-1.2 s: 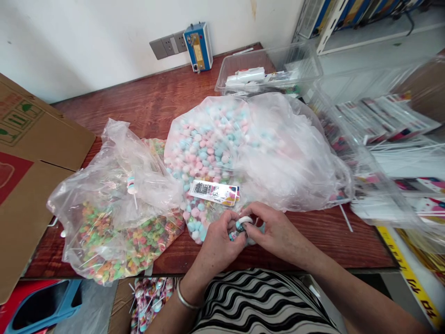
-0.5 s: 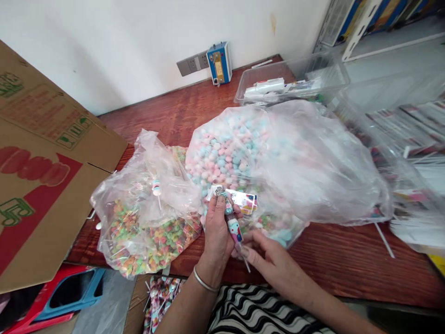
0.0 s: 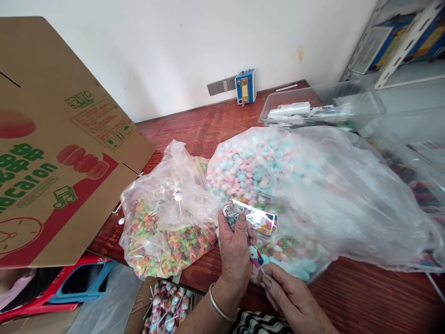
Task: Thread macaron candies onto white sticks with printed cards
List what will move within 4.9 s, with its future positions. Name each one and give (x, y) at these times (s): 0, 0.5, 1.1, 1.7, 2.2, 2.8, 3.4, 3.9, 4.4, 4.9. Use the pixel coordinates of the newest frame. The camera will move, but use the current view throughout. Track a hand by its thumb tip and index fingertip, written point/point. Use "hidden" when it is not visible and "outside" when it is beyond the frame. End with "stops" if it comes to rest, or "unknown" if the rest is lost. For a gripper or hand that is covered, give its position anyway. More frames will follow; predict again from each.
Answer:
macaron candy stick in printed wrapper: (250, 245) (251, 243) (246, 242) (254, 239) (256, 237) stops
left hand: (241, 213)/(238, 212) (233, 214)/(241, 214) (227, 211)/(231, 207) (238, 217)/(239, 206) (235, 218)/(235, 219) (241, 219)/(235, 218) (247, 226)/(244, 231) (238, 214)/(238, 207) (242, 216)/(240, 215) (237, 219)/(237, 219)
right hand: (262, 277)/(264, 293) (266, 276)/(271, 298) (268, 279)/(266, 291) (277, 274)/(265, 269) (278, 273)/(271, 273) (284, 272)/(273, 261) (285, 270)/(273, 259) (284, 267)/(272, 260) (289, 265)/(275, 256) (286, 268)/(273, 259)

